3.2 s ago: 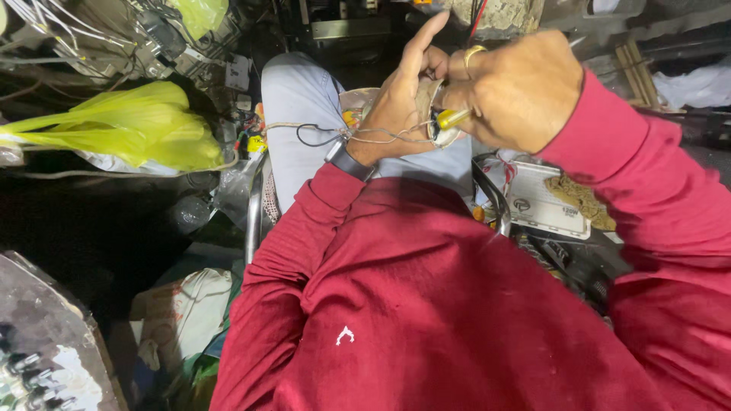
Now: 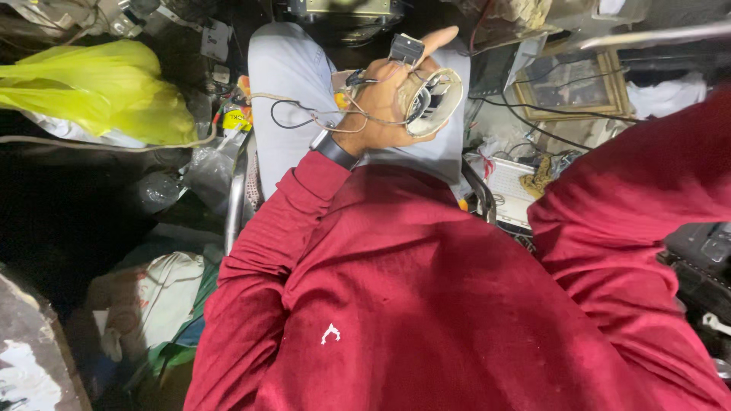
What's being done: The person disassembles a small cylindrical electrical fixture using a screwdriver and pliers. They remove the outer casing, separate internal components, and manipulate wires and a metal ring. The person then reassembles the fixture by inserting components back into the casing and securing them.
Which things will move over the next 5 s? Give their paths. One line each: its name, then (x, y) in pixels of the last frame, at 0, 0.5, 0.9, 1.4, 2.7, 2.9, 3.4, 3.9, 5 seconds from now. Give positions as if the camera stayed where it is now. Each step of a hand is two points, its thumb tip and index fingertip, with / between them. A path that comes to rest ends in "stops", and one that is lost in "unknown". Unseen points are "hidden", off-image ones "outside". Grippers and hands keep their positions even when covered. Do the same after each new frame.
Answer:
red-handled screwdriver: hidden (617, 60) (618, 67) (593, 62) (558, 84) (574, 65) (552, 67) (573, 66) (576, 52)
long metal screwdriver shaft: hidden (485, 74) (489, 75) (490, 71) (483, 80) (480, 67) (473, 67) (472, 71) (476, 60)
left hand: (440, 126)/(446, 36) (449, 130)/(450, 79) (452, 129)/(458, 90) (448, 131)/(444, 78) (450, 124)/(451, 72) (449, 125)/(450, 68) (451, 127)/(453, 73) (446, 122)/(443, 64) (442, 119)/(437, 58)

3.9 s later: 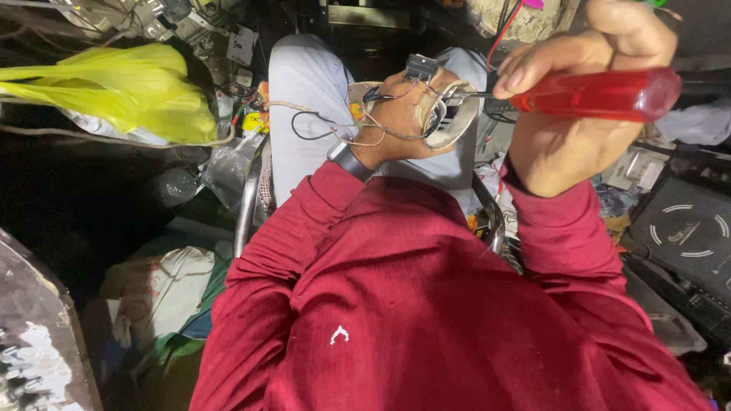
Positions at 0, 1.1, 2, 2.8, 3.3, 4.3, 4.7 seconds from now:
red-handled screwdriver: (583, 96) (589, 80) (583, 74) (578, 84) (547, 118) (580, 71) (556, 89)
long metal screwdriver shaft: (482, 95) (488, 82) (481, 82) (478, 87) (466, 99) (493, 87) (486, 97)
left hand: (458, 138)/(458, 82) (455, 135)/(452, 75) (457, 129)/(445, 74) (464, 128)/(457, 86) (466, 120)/(454, 84) (470, 125)/(463, 91) (470, 128)/(463, 91)
right hand: (620, 108)/(612, 16) (486, 83)/(516, 59) (470, 83)/(483, 74) (469, 93)/(485, 82) (464, 95)/(476, 92) (624, 81)/(681, 9) (603, 126)/(629, 41)

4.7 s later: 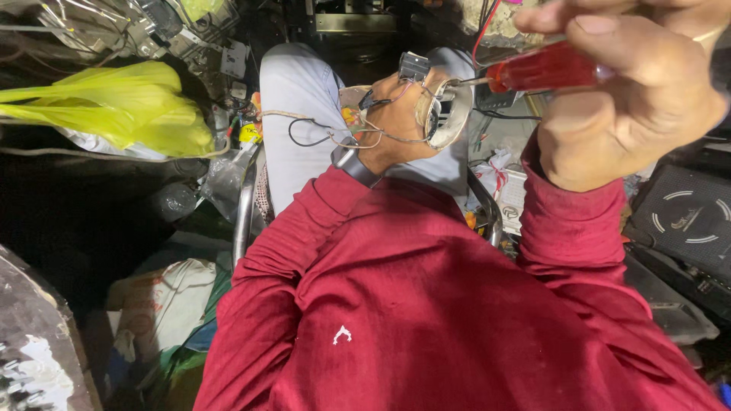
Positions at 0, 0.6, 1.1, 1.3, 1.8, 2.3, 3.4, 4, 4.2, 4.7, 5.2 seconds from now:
blue and cream hand blender: (441, 111) (427, 99) (436, 111) (435, 113) (431, 110) (437, 116) (216, 97) (193, 61) (20, 119) hidden outside
red-handled screwdriver: (537, 69) (538, 29) (532, 45) (548, 62) (551, 74) (538, 74) (395, 93) (388, 113) (391, 123) outside outside
long metal screwdriver shaft: (469, 82) (461, 62) (461, 76) (471, 82) (475, 83) (471, 87) hidden hidden hidden hidden hidden
left hand: (461, 122)/(451, 85) (457, 111)/(442, 74) (460, 126)/(445, 85) (458, 129)/(445, 86) (458, 127)/(443, 88) (460, 131)/(447, 89) (203, 134)/(233, 20) outside outside unknown
right hand: (584, 100)/(604, 16) (564, 84)/(579, 27) (589, 73)/(603, 15) (604, 82)/(622, 21) (613, 103)/(628, 35) (565, 85)/(611, 8) (364, 139)/(372, 51) (369, 117)/(364, 92) (374, 128)/(360, 88) outside outside

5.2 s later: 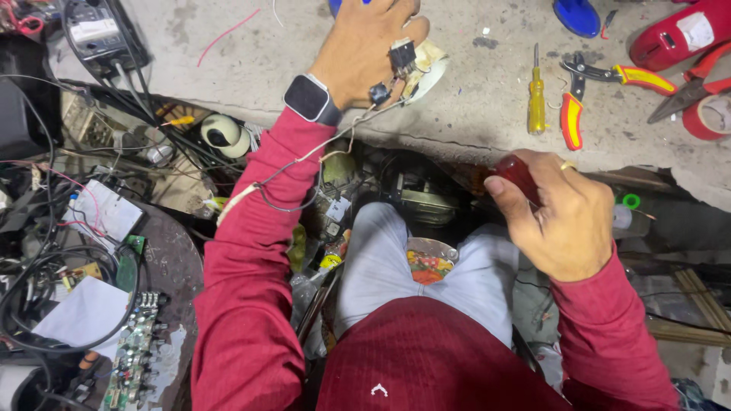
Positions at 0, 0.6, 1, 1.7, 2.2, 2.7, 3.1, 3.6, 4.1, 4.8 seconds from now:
blue and cream hand blender: (394, 40) (378, 59) (378, 59) (378, 59) (378, 59) (378, 59) (378, 59) (378, 59) (381, 84) (374, 280)
red-handled screwdriver: (514, 177) (545, 188) (515, 212) (541, 160) (420, 234) (411, 236) (420, 239) (443, 233) (495, 232) (560, 194)
long metal screwdriver shaft: hidden (476, 216) (474, 240) (347, 210) (298, 173) (362, 193) (366, 179) (412, 161) (480, 154) (555, 152)
left hand: (400, 75)/(416, 24) (409, 169)/(360, 141) (484, 247)/(486, 252) (329, 197)/(350, 216) (231, 152)/(279, 178) (299, 150)/(331, 184) (299, 127)/(323, 135) (380, 133)/(386, 150) (330, 126)/(334, 99) (370, 281)/(365, 239)
right hand: (494, 179)/(513, 160) (538, 187)/(551, 174) (532, 194)/(544, 175) (530, 160)/(552, 153) (410, 245)/(432, 235) (405, 245)/(401, 226) (424, 258)/(421, 220) (459, 247)/(449, 228) (491, 253)/(501, 226) (575, 222)/(565, 193)

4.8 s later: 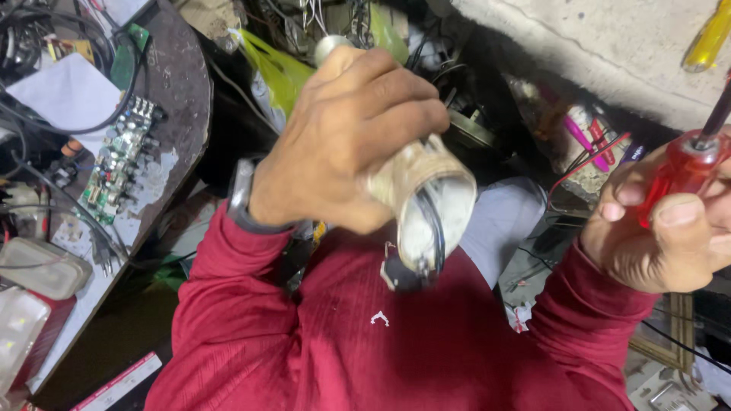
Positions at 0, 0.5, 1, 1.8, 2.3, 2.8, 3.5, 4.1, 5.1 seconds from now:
blue and cream hand blender: (411, 177) (461, 178) (474, 190) (479, 182) (479, 180) (478, 181) (473, 167) (476, 171) (471, 165)
red-handled screwdriver: (685, 166) (701, 176) (611, 226) (575, 162) (545, 135) (528, 137) (523, 126) (517, 137) (538, 128)
long metal screwdriver shaft: (721, 105) (579, 165) (514, 188) (509, 150) (498, 141) (492, 137) (484, 129) (486, 137) (492, 133)
left hand: (402, 178)/(421, 121) (453, 188)/(473, 156) (474, 210)/(493, 177) (475, 206)/(498, 168) (478, 203)/(496, 166) (477, 204)/(494, 163) (473, 189)/(491, 153) (471, 194)/(494, 154) (475, 186)/(493, 142)
right hand: (685, 206)/(690, 168) (730, 207)/outside (592, 230)/(682, 212) (540, 175)/(637, 140) (520, 156)/(574, 107) (555, 143)/(562, 113) (549, 126)/(555, 102) (543, 164)/(543, 127) (500, 134)/(518, 111)

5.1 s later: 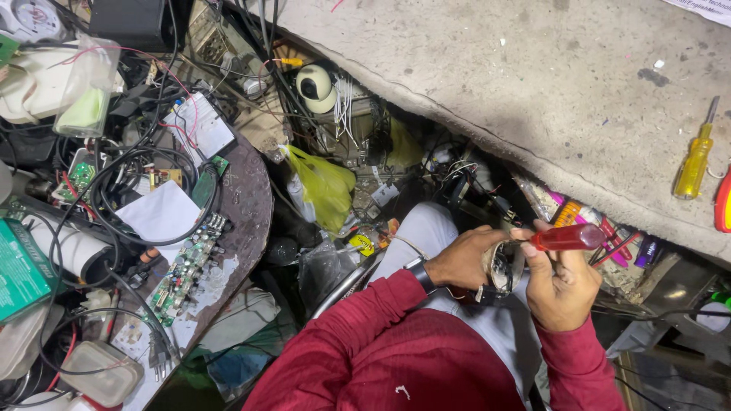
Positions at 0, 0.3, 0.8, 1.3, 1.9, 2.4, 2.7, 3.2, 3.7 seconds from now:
blue and cream hand blender: (500, 265) (502, 263) (502, 263) (505, 261) (505, 282) (501, 275) (495, 253) (487, 208) (572, 31)
red-handled screwdriver: (562, 239) (565, 253) (556, 235) (570, 222) (652, 243) (684, 276) (720, 188) outside outside
long metal screwdriver shaft: (520, 241) (522, 247) (520, 241) (528, 235) (573, 256) (613, 274) (679, 212) outside hidden
left hand: (504, 284)/(517, 242) (506, 282)/(516, 245) (507, 283)/(515, 242) (509, 282)/(518, 239) (502, 302)/(519, 255) (514, 303)/(522, 255) (518, 278)/(511, 242) (502, 242)/(497, 181) (570, 66)/outside
right hand: (528, 243)/(541, 222) (516, 243)/(530, 234) (520, 239)/(533, 229) (527, 236)/(537, 227) (571, 259)/(578, 264) (617, 274)/(639, 272) outside outside outside

